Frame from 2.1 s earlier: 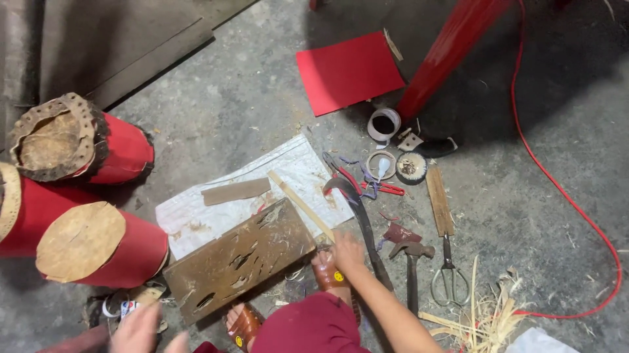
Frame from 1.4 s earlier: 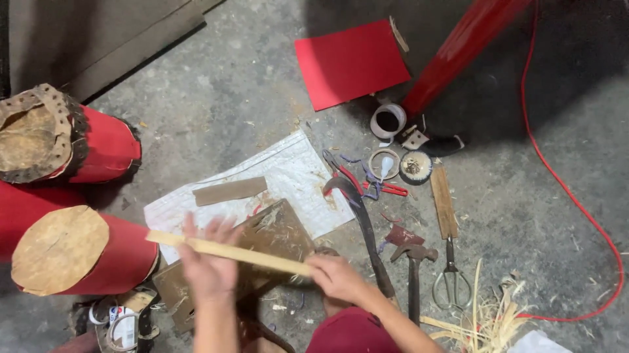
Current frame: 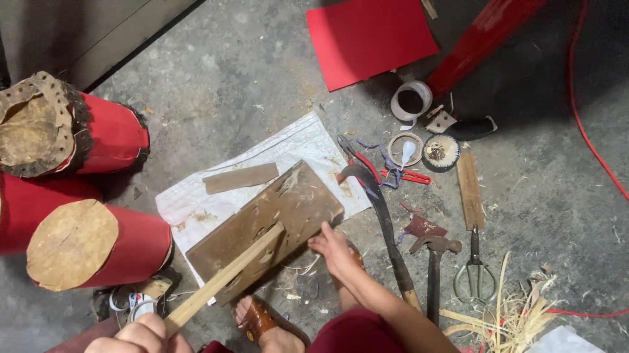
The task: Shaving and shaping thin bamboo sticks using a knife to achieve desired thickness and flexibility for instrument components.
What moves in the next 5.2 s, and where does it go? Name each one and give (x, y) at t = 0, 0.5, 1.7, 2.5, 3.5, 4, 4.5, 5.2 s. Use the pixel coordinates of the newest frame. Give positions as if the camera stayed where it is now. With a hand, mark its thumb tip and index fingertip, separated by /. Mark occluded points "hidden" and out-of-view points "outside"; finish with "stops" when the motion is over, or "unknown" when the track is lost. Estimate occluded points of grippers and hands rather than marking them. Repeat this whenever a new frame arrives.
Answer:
long bamboo strip: (218, 281) (255, 266) (229, 280) (224, 273) (259, 211) (278, 223) (284, 222) (292, 220)
short thin wooden slat: (241, 178) (241, 178) (235, 175) (294, 191) stops
hooked billhook knife: (393, 250) (393, 250) (393, 250) (393, 250) (388, 221) (410, 238) (369, 246) (286, 263)
left hand: (161, 352)/(177, 344) (183, 328)/(168, 275) (62, 282)/(65, 304) (160, 284)/(150, 323) (204, 253)/(160, 240) (179, 258)/(189, 264) (169, 275)/(214, 277) (156, 284)/(211, 304)
right hand: (326, 221)/(322, 232) (378, 247)/(385, 229) (260, 170)/(254, 163) (328, 169)/(320, 154) (390, 264)/(389, 229) (408, 256)/(388, 253) (378, 275)/(364, 245) (337, 288)/(324, 270)

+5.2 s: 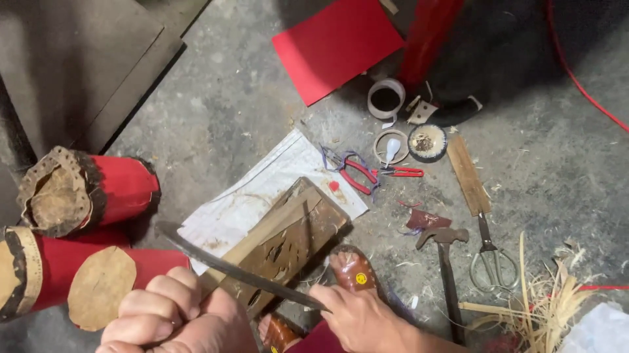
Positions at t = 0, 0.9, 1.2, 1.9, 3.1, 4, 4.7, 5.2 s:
long bamboo strip: (236, 255) (244, 247) (238, 253) (234, 268) (251, 249) (245, 260) (236, 270) (243, 259)
hooked billhook knife: (270, 286) (281, 251) (275, 267) (285, 262) (321, 220) (279, 262) (290, 263) (301, 255)
left hand: (102, 333)/(163, 342) (240, 283)/(201, 329) (232, 285)/(191, 334) (229, 298)/(176, 341) (230, 297)/(203, 324) (200, 304)/(176, 339) (197, 325)/(161, 352) (203, 308)/(170, 340)
right hand: (330, 303)/(315, 287) (329, 285)/(324, 276) (330, 291)/(325, 282) (325, 297)/(322, 285) (342, 251)/(341, 241) (338, 300)/(334, 284) (346, 306)/(336, 280) (351, 299)/(342, 270)

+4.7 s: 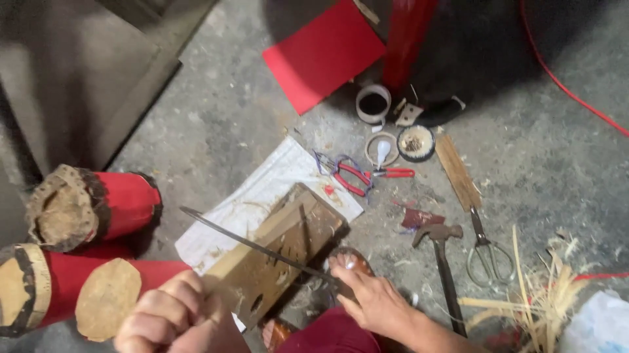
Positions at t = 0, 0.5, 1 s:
hooked billhook knife: (285, 260) (296, 253) (280, 280)
left hand: (193, 313)/(160, 340) (199, 300)/(168, 327) (196, 297)/(166, 334)

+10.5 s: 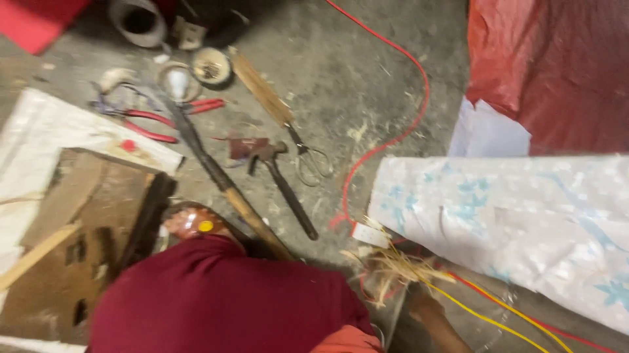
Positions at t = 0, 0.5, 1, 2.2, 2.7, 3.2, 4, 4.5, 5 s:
long bamboo strip: hidden outside outside outside outside (6, 286) outside outside outside
hooked billhook knife: (208, 165) (208, 165) (208, 165) (208, 165) (208, 165) (208, 165) (212, 151) (214, 155) (219, 154)
right hand: (416, 307)/(413, 292) (64, 236)/(31, 202) outside outside (103, 174)/(77, 162) (9, 206)/(13, 221) (209, 180)/(210, 156) (215, 180)/(218, 150) (219, 184)/(216, 164)

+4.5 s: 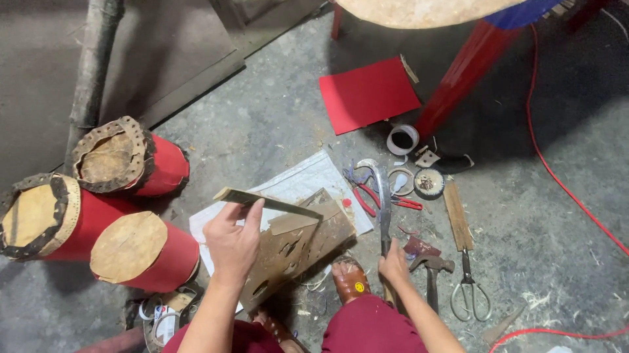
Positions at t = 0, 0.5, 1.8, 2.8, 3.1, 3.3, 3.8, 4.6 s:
long bamboo strip: (267, 203) (274, 200) (258, 194) (268, 178) (281, 180) (267, 175) (268, 174) (262, 175)
hooked billhook knife: (385, 238) (396, 241) (371, 254) (354, 243) (339, 254) (364, 256) (352, 244) (348, 238)
left hand: (262, 203)/(260, 197) (264, 203)/(268, 198) (239, 184)/(241, 183) (259, 168)/(261, 159) (271, 169)/(274, 162) (257, 166)/(254, 167) (258, 165)/(259, 158) (249, 163)/(250, 164)
right hand: (382, 258)/(395, 238) (390, 265)/(396, 249) (393, 295)/(391, 273) (373, 276)/(375, 259) (358, 279)/(357, 261) (376, 285)/(374, 267) (371, 273)/(371, 256) (366, 271)/(365, 253)

